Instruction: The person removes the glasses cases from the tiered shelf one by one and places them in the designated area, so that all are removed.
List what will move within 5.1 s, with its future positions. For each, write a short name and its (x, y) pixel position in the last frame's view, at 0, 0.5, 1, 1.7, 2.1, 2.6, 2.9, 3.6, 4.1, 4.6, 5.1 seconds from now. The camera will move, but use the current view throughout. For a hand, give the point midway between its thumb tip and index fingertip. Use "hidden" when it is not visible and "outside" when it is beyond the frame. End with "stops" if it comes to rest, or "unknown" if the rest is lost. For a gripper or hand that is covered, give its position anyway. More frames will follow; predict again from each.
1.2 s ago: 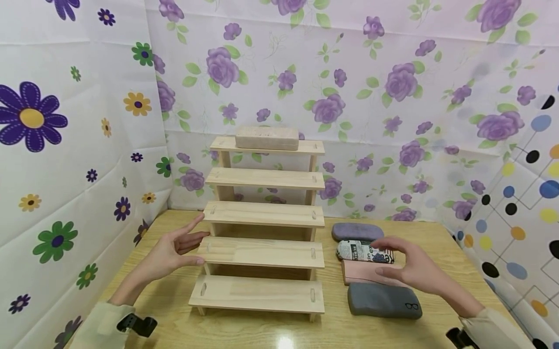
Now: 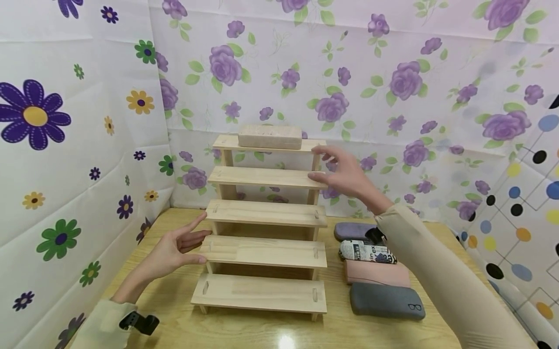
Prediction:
beige rectangular glasses case: (270, 137) (270, 137) (270, 136) (276, 139) (276, 139) (277, 139) (278, 140) (284, 145) (299, 156) (315, 174) (335, 197)
right hand: (306, 163) (296, 141) (290, 136) (294, 138) (288, 139) (288, 141) (290, 141) (295, 149) (311, 160) (328, 177) (348, 197)

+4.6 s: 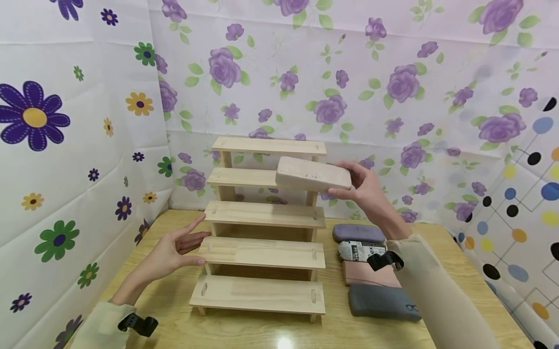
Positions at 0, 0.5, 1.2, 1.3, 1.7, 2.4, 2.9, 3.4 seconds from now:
beige rectangular glasses case: (314, 175) (333, 198) (364, 222) (369, 225) (392, 239) (433, 268) (452, 282) (455, 287)
right hand: (327, 178) (346, 198) (375, 221) (380, 225) (403, 239) (441, 267) (460, 277) (463, 282)

